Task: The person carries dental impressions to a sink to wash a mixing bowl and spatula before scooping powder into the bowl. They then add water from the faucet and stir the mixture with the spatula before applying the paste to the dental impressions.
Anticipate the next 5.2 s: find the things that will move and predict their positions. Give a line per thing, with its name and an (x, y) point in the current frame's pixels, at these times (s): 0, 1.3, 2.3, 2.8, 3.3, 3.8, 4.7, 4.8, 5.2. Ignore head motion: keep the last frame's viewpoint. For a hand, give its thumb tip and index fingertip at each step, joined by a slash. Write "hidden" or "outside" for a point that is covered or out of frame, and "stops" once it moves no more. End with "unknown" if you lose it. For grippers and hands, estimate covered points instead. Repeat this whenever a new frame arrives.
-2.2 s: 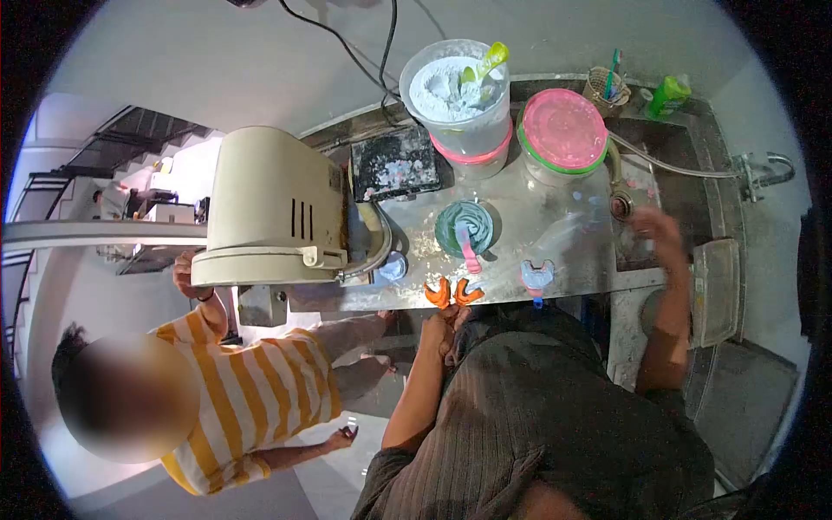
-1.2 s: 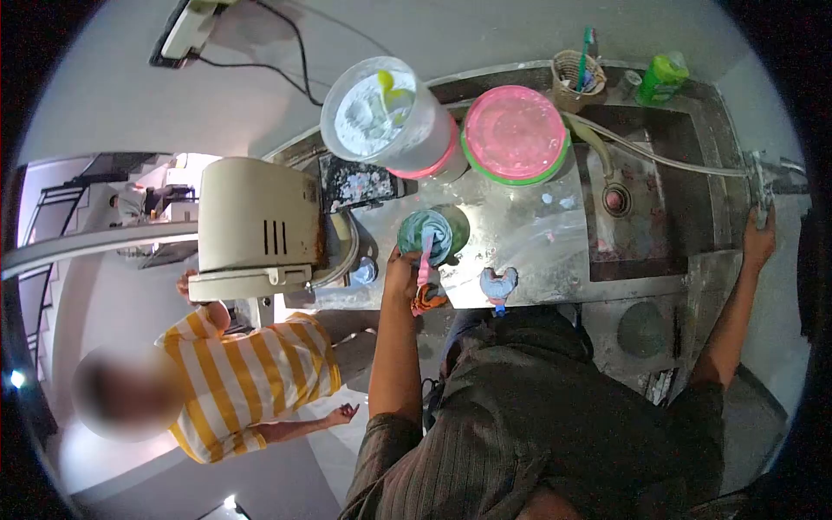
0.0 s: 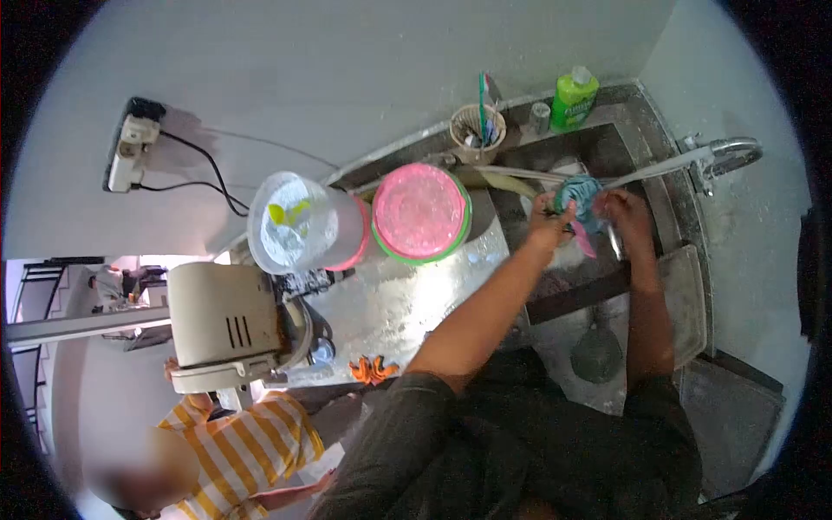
green rubber mixing bowl: (580, 203) (594, 182) (594, 187) (589, 192) (586, 200) (556, 217) (582, 199) (588, 199) (584, 217)
pink spatula: (581, 235) (625, 190) hidden hidden (575, 208) (589, 226) (591, 207) (591, 216) (587, 214)
left hand: (577, 205)/(556, 196) (593, 179)/(576, 162) (586, 173)/(585, 160) (576, 187)/(570, 175) (565, 170)/(569, 167) (549, 200)/(550, 199) (573, 186)/(578, 183) (575, 185)/(579, 184) (576, 195)/(583, 208)
right hand: (609, 194)/(602, 191) (618, 187)/(620, 188) (587, 235)/(579, 211) (588, 230)/(581, 214) (571, 227)/(567, 193) (573, 204)/(566, 207) (585, 207)/(591, 193) (582, 211)/(580, 192) (583, 215)/(577, 206)

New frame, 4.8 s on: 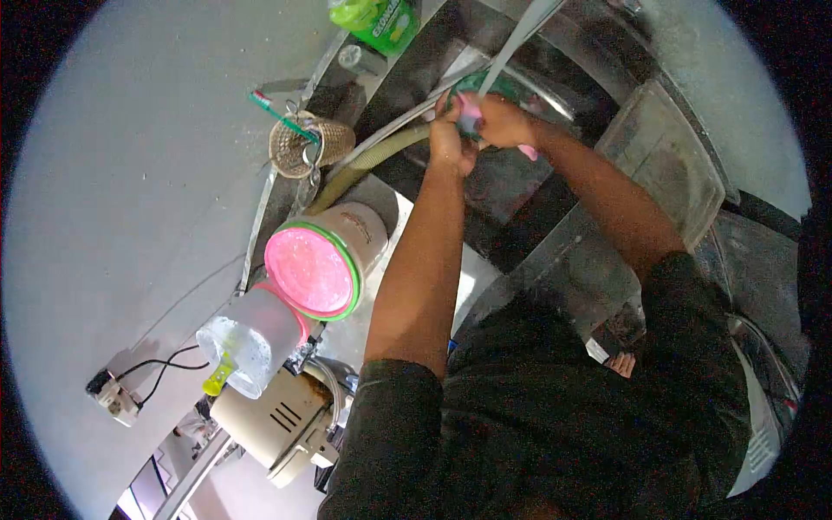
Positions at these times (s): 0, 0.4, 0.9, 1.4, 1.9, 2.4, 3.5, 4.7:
green rubber mixing bowl: (478, 104) (488, 127) (494, 124) (484, 101) (484, 101) (504, 110) (475, 141) (404, 281)
pink spatula: (494, 122) (494, 117) (491, 121) (469, 126) (468, 145) (532, 90) (476, 184) (647, 38)
left hand: (454, 98)/(461, 90) (464, 107)/(485, 111) (457, 105)/(489, 116) (438, 97)/(461, 105) (429, 91)/(464, 98) (471, 85)/(485, 96) (446, 125)/(463, 124) (370, 313)/(378, 268)
right hand: (480, 123)/(466, 101) (490, 119)/(479, 112) (495, 141)/(488, 139) (478, 139)/(463, 127) (488, 166)/(466, 145) (496, 68)/(506, 82) (487, 193)/(468, 176) (641, 7)/outside

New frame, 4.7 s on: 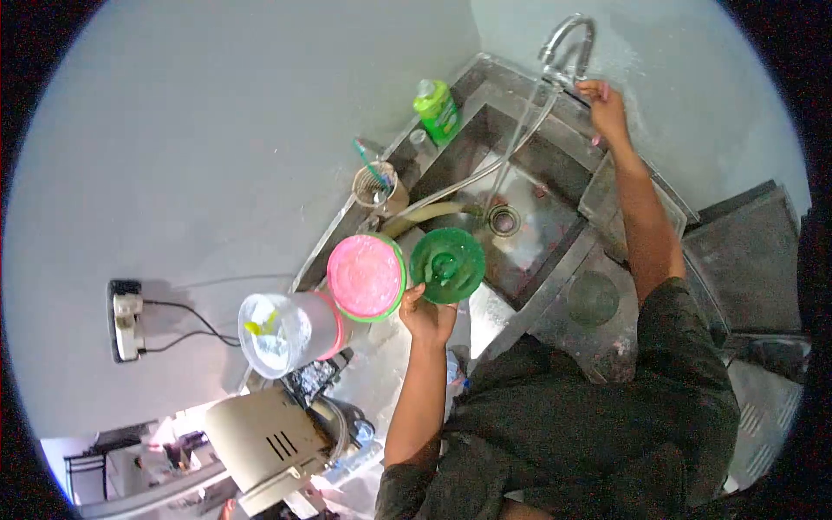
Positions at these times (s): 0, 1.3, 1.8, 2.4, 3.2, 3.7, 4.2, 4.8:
green rubber mixing bowl: (447, 265) (529, 303) (516, 353) (501, 342) (507, 342) (497, 336) (494, 332) (474, 326)
pink spatula: (598, 114) (554, 320) (563, 364) (569, 410) (586, 403) (584, 396) (587, 390) (582, 379)
left hand: (419, 287)/(429, 259) (475, 312)/(502, 296) (494, 341)/(515, 333) (485, 340)/(499, 328) (496, 340)/(506, 330) (486, 334)/(496, 322) (482, 328)/(494, 322) (461, 327)/(471, 318)
right hand: (592, 94)/(579, 86) (534, 328)/(535, 309) (512, 397)/(515, 387) (549, 415)/(552, 408) (571, 405)/(575, 402) (566, 399)/(570, 392) (570, 393)/(578, 390) (550, 384)/(555, 376)

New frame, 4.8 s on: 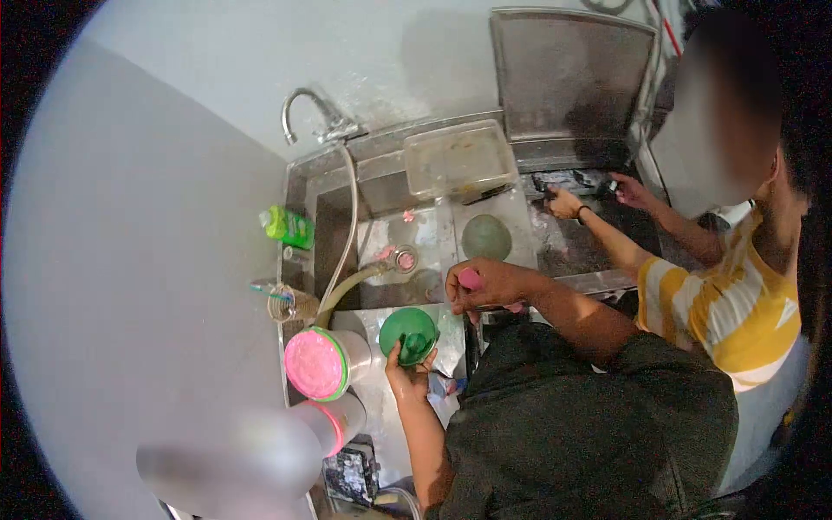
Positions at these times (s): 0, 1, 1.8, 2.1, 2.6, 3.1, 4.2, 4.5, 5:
green rubber mixing bowl: (408, 335) (382, 362) (387, 339) (392, 338) (388, 318) (408, 342) (401, 359) stops
pink spatula: (478, 285) (370, 322) (392, 313) (396, 316) (400, 284) (386, 252) (375, 119) (373, 120) (410, 141)
left hand: (396, 343)/(404, 333) (353, 388)/(362, 368) (361, 358)/(373, 364) (364, 352)/(379, 363) (351, 344)/(367, 346) (376, 322)/(371, 323) (342, 217)/(351, 213) (338, 232)/(350, 226) (374, 295)/(352, 288)
right hand: (454, 310)/(459, 304) (369, 344)/(363, 338) (387, 319)/(371, 315) (392, 327)/(374, 317) (390, 298)/(386, 297) (382, 262)/(372, 261) (369, 115)/(359, 123) (348, 126)/(347, 118) (378, 136)/(375, 141)

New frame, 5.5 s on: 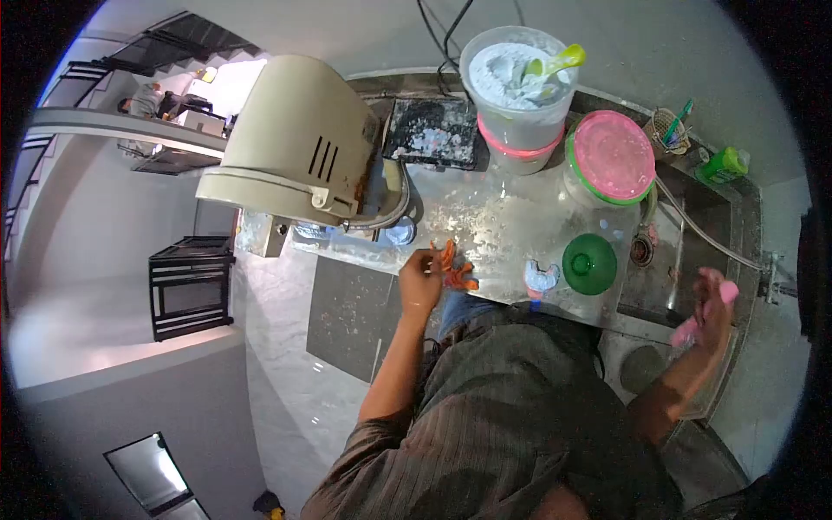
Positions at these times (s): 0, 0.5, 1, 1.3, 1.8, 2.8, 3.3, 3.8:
pink spatula: (706, 313) (466, 283) (509, 279) (556, 310) (560, 312) (636, 284) (643, 270) (655, 251)
larger orange dental impression: (445, 256) (448, 255) (449, 255) (449, 257) (446, 263) (452, 267) (451, 260) (465, 256)
smaller orange dental impression: (463, 278) (464, 278) (485, 271) stops
left hand: (441, 255)/(438, 254) (449, 271)/(441, 279) (449, 270)/(439, 270) (448, 279)/(439, 275) (446, 282)/(443, 297) (441, 279)/(448, 284) (440, 270)/(447, 273) (449, 262)/(457, 258)
right hand: (713, 275)/(704, 272) (458, 296)/(464, 281) (498, 276)/(497, 267) (526, 301)/(526, 293) (536, 323)/(529, 325) (612, 287)/(609, 283) (619, 277)/(615, 274) (635, 258)/(630, 257)

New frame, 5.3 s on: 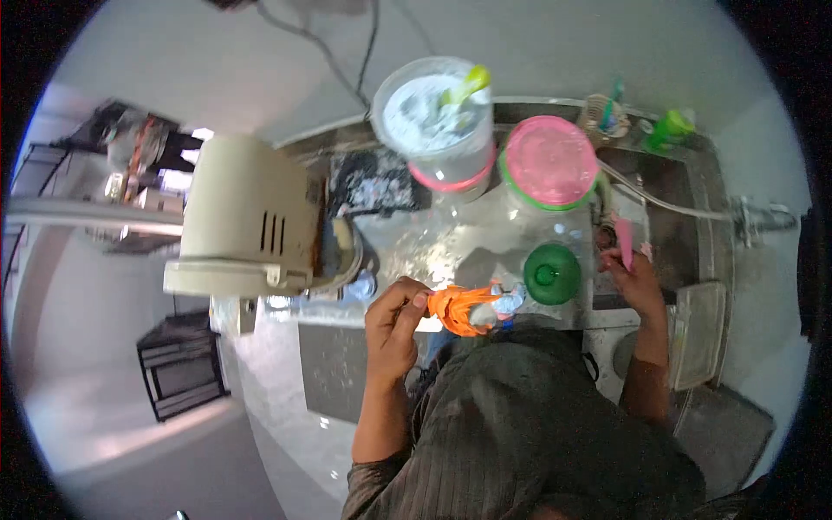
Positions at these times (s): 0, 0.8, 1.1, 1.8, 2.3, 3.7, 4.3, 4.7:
pink spatula: (625, 247) (648, 323) (653, 315) (640, 309) (622, 307) (550, 274) stops
larger orange dental impression: (462, 309) (702, 360) (744, 326) (746, 319) (495, 270) (414, 321) stops
left hand: (423, 296)/(430, 300) (682, 293)/(674, 276) (725, 256)/(718, 250) (724, 254)/(716, 250) (465, 271)/(467, 281) (381, 306)/(383, 312) (407, 207)/(406, 199) (500, 259)/(497, 248)
right hand: (609, 260)/(607, 258) (628, 323)/(626, 321) (631, 317)/(627, 313) (620, 312)/(617, 309) (602, 314)/(602, 313) (607, 186)/(615, 152) (451, 90)/(467, 80) (462, 91)/(471, 96)

